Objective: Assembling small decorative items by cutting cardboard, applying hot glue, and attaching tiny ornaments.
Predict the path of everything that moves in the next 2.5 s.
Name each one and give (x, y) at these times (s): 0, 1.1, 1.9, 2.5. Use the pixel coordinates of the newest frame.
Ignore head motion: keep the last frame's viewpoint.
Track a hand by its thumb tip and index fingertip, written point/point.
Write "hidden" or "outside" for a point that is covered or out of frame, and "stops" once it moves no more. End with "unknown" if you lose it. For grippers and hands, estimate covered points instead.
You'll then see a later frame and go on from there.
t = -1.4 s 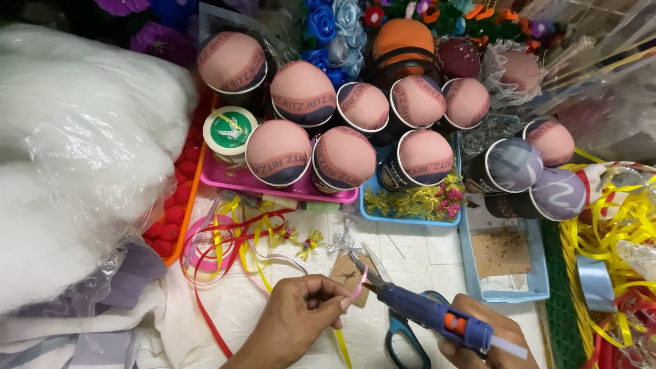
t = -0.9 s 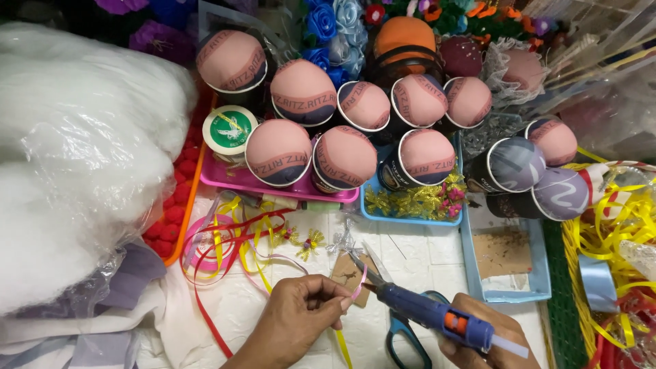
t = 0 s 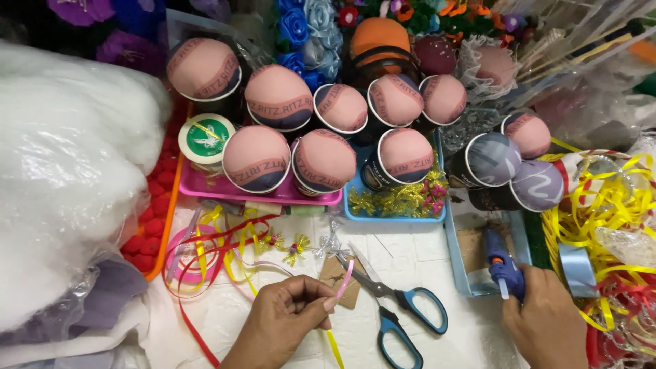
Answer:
blue hot glue gun: (502, 269) (476, 270) stops
short pink ribbon piece: (345, 282) (341, 291) (328, 290) (326, 289)
left hand: (335, 301)/(334, 300) (333, 301)/(334, 300) (326, 296)/(331, 293) (322, 292)/(328, 288)
right hand: (515, 297)/(520, 270) (349, 273)/(353, 283) (337, 280)/(333, 286) (329, 294)/(325, 275)

